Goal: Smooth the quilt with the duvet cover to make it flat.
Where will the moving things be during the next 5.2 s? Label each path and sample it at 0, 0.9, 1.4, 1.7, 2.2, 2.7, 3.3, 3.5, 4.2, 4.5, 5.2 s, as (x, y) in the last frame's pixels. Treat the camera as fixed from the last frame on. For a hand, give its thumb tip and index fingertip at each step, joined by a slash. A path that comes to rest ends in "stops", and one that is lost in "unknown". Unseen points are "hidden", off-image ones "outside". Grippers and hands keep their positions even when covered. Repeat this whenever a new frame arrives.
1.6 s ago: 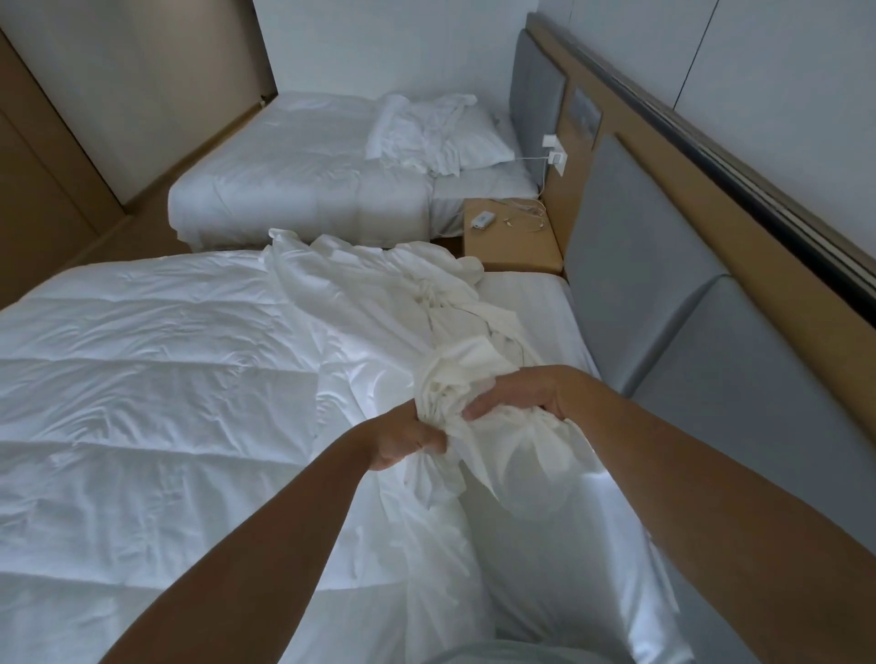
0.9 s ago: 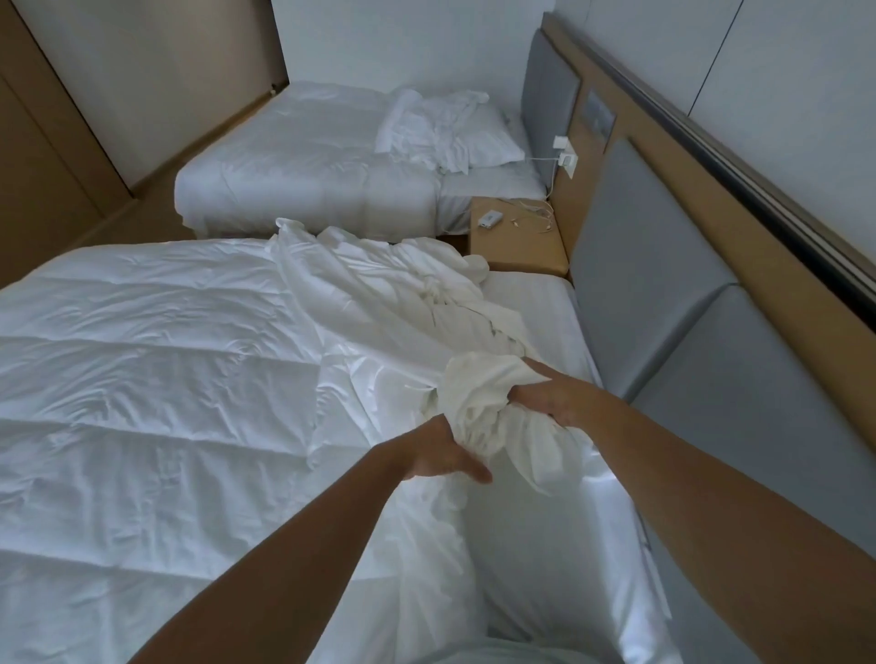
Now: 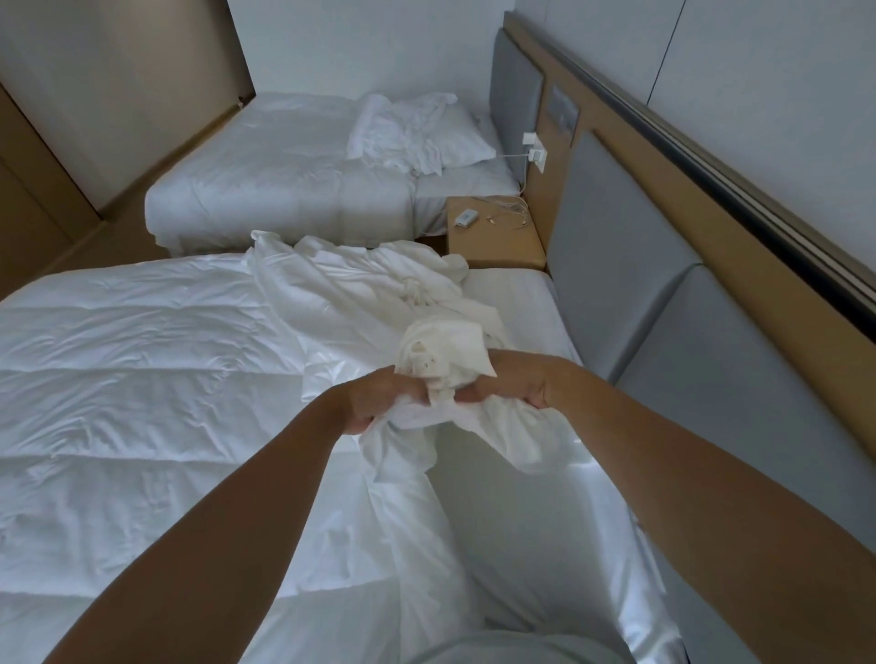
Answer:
white duvet cover: (400, 326) (404, 317) (394, 317) (395, 318) (398, 309) (406, 302) (420, 311) (426, 307) (428, 302) (432, 301) (422, 303)
left hand: (432, 405)/(451, 387) (413, 365)/(437, 348) (426, 430)/(452, 410) (413, 374)/(437, 358) (445, 401)/(462, 377) (419, 355)/(430, 341) (429, 345)/(447, 344) (451, 367)/(468, 360) (436, 333)/(449, 323) (455, 372)/(473, 364) (429, 330)/(444, 320)
right hand: (445, 407)/(440, 379) (434, 368)/(437, 352) (424, 358)/(429, 345) (435, 403)/(426, 379) (446, 350)/(433, 345) (445, 332)/(451, 329) (481, 391)/(475, 371) (478, 374)/(465, 370) (488, 371)/(488, 368) (489, 357)/(476, 364) (470, 360)/(453, 346)

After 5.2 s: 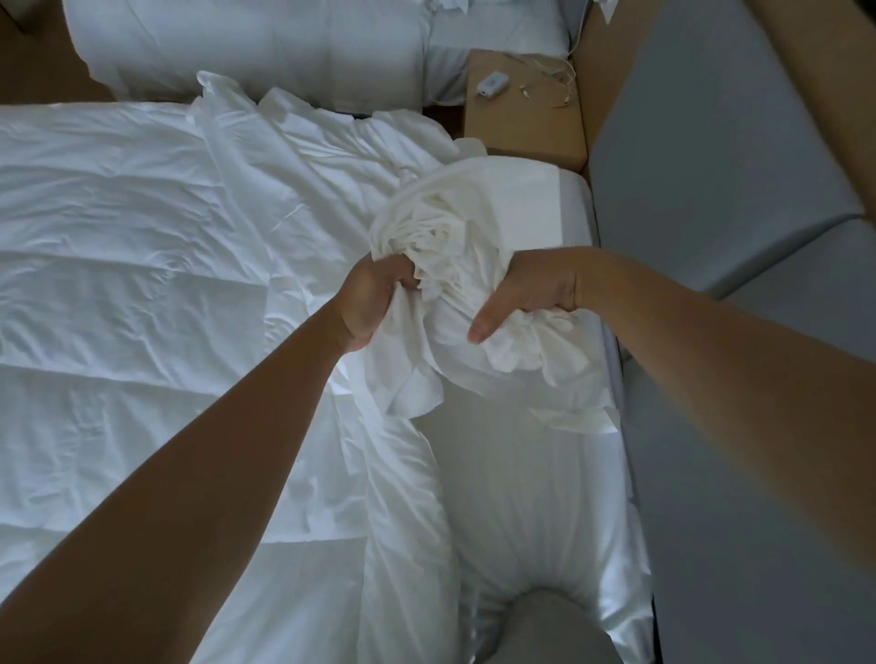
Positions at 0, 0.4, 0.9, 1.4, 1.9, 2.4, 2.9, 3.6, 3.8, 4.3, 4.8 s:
white duvet cover: (408, 240) (417, 234) (400, 232) (404, 233) (411, 234) (427, 233) (425, 239) (434, 257) (438, 244) (423, 251) (430, 233)
left hand: (415, 286)/(441, 271) (451, 352)/(484, 331) (419, 301)/(450, 296) (448, 352)/(477, 333) (433, 310)/(437, 313) (475, 329)/(480, 317) (444, 307)/(469, 300) (489, 414)/(503, 392) (463, 342)/(472, 337) (461, 339)/(461, 346) (471, 334)/(483, 315)
right hand: (475, 343)/(451, 313) (483, 288)/(457, 280) (467, 340)/(450, 316) (470, 286)/(452, 283) (473, 316)/(464, 312) (504, 319)/(484, 313) (494, 341)/(477, 327) (525, 381)/(502, 365) (521, 370)/(494, 358) (497, 417)/(492, 399) (493, 315)/(467, 311)

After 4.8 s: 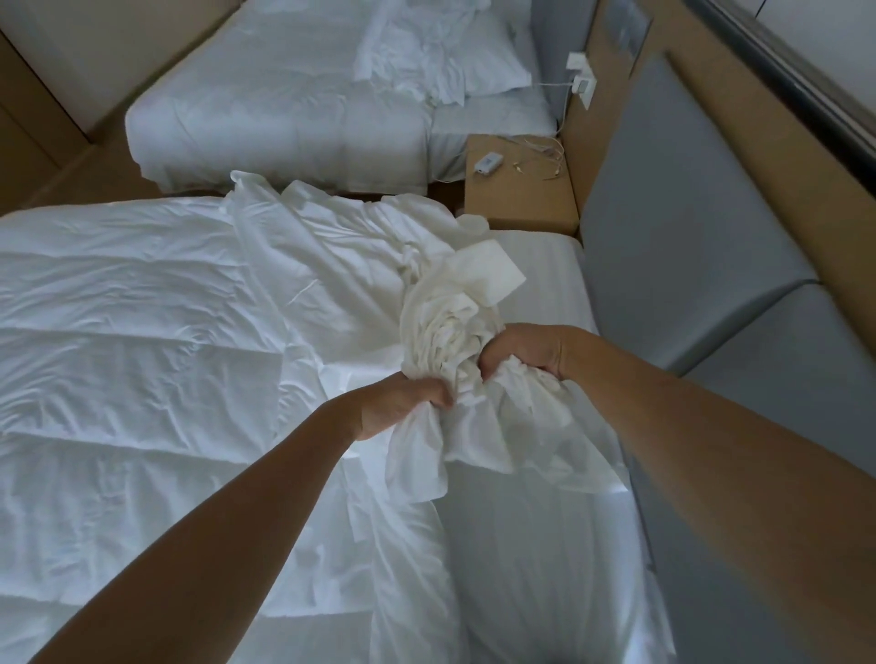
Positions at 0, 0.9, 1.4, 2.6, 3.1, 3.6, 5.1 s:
left hand: (454, 405)/(469, 385) (427, 340)/(446, 345) (430, 381)/(456, 354) (415, 342)/(443, 328) (414, 348)/(444, 343) (452, 417)/(473, 382) (425, 352)/(441, 350)
right hand: (475, 386)/(456, 380) (476, 458)/(490, 452) (463, 362)/(447, 356) (442, 424)/(432, 408) (463, 423)/(439, 408) (477, 353)/(457, 356) (465, 458)/(455, 444)

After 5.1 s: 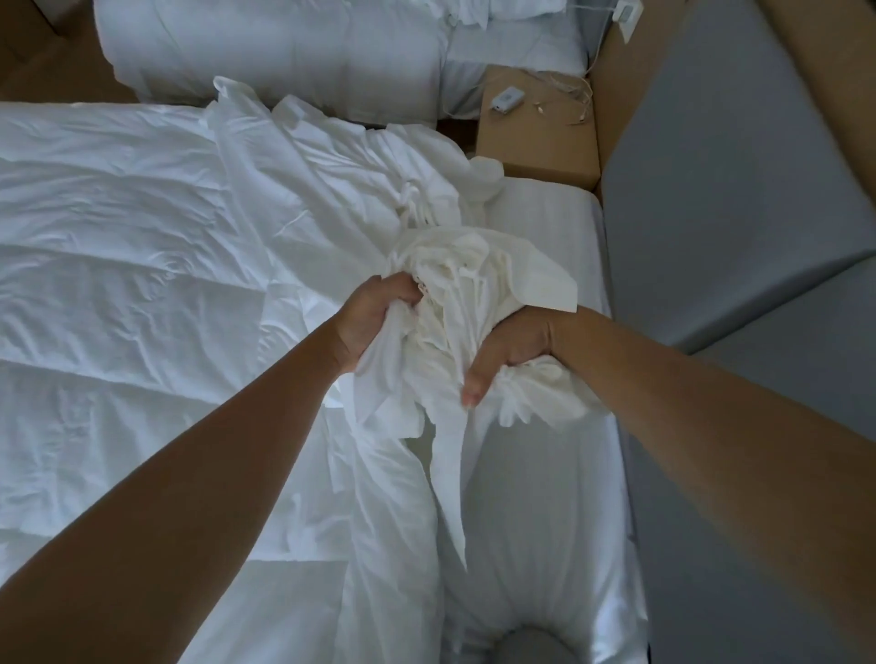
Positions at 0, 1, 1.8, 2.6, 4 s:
white duvet cover: (418, 253) (418, 234) (419, 245) (418, 254) (439, 266)
left hand: (425, 296)/(443, 297) (418, 284)/(443, 275) (442, 298)/(469, 291) (468, 327)/(478, 332) (456, 402)/(493, 382)
right hand: (463, 423)/(450, 404) (468, 364)/(436, 338) (465, 396)/(449, 371) (497, 335)/(468, 304) (531, 396)/(500, 374)

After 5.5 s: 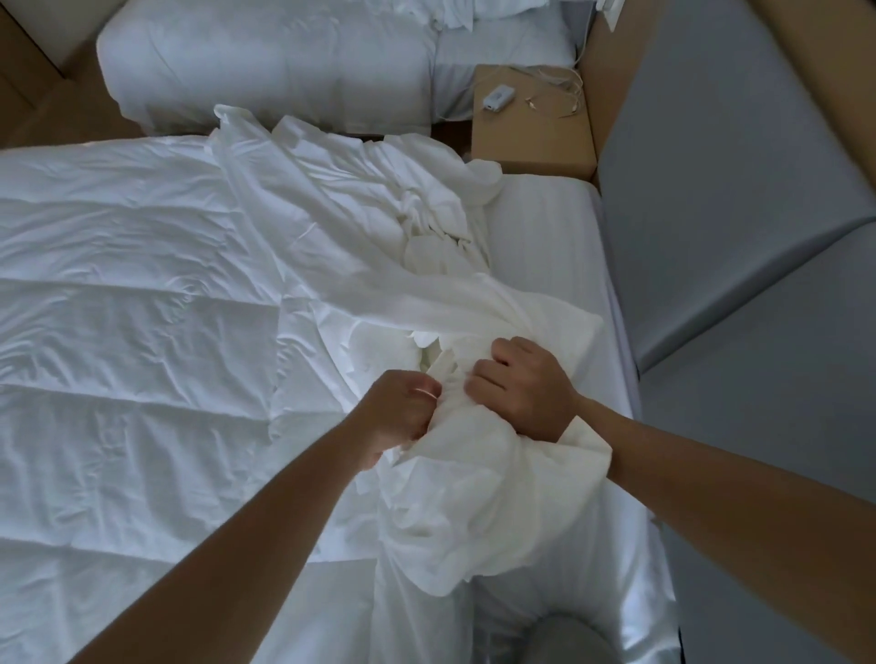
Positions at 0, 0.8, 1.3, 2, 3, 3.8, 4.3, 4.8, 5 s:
white duvet cover: (431, 301) (414, 313) (437, 378) (459, 447) (476, 472) (487, 472) (479, 469) (460, 457) (464, 461)
white stitched quilt: (171, 370) (171, 370) (171, 370) (200, 623) (230, 561) (283, 527) (264, 475) (256, 500) (276, 537)
left hand: (426, 416)/(450, 411) (464, 423)/(465, 400) (392, 601)/(374, 618) (325, 581)/(338, 595) (434, 530)/(431, 488) (432, 519)/(452, 498) (438, 518)/(454, 496) (462, 510)/(459, 484) (449, 649)/(428, 543)
right hand: (487, 368)/(484, 386) (474, 392)/(481, 393) (490, 476)/(500, 486) (526, 560)/(534, 576) (542, 611)/(543, 629) (519, 608)/(518, 627) (506, 611)/(505, 634) (498, 620)/(497, 642) (497, 621)/(497, 643)

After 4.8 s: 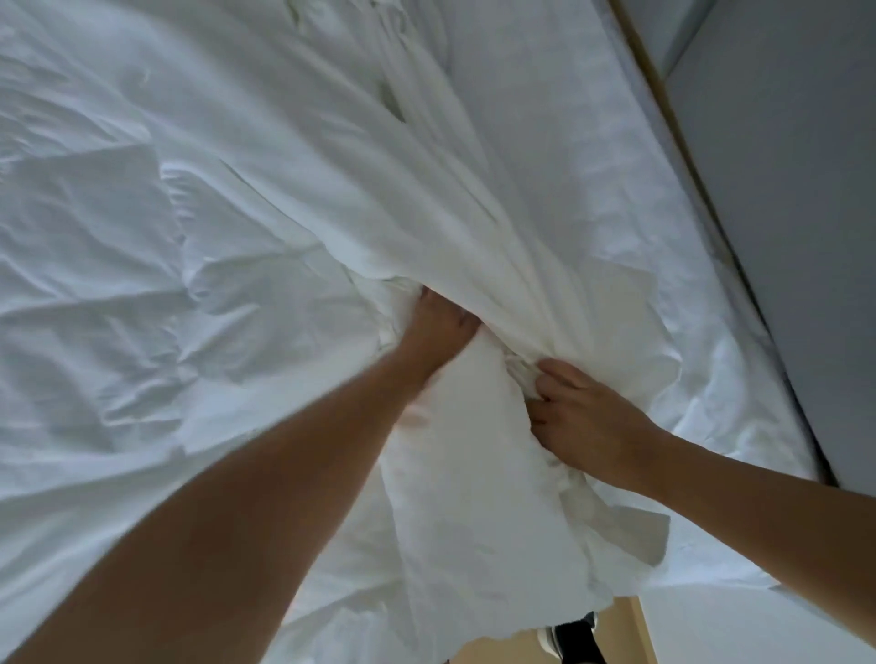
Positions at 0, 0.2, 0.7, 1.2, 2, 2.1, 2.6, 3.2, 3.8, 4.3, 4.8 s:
white duvet cover: (452, 233) (458, 235) (468, 238) (468, 238) (471, 248) (472, 252) (474, 254) (456, 249) (475, 269) (474, 256) (465, 262)
white stitched quilt: (171, 356) (190, 367) (176, 364) (186, 380) (190, 380) (189, 380) (199, 393) (174, 469) (182, 464) (164, 461) (143, 487)
left hand: (473, 305)/(460, 287) (506, 442)/(438, 334) (423, 288)/(384, 270) (488, 456)/(484, 402) (504, 420)/(498, 433) (505, 416)/(495, 432) (521, 425)/(532, 402) (529, 460)/(512, 433) (490, 478)/(491, 430) (482, 458)/(486, 430) (503, 475)/(489, 442)
right hand: (554, 410)/(560, 434) (554, 411)/(559, 434) (544, 415)/(552, 437) (540, 417)/(538, 432) (539, 407)/(535, 419) (544, 405)/(535, 416) (558, 401)/(548, 414) (548, 439)/(510, 413) (505, 420)/(512, 410) (510, 430)/(537, 460) (558, 443)/(541, 444)

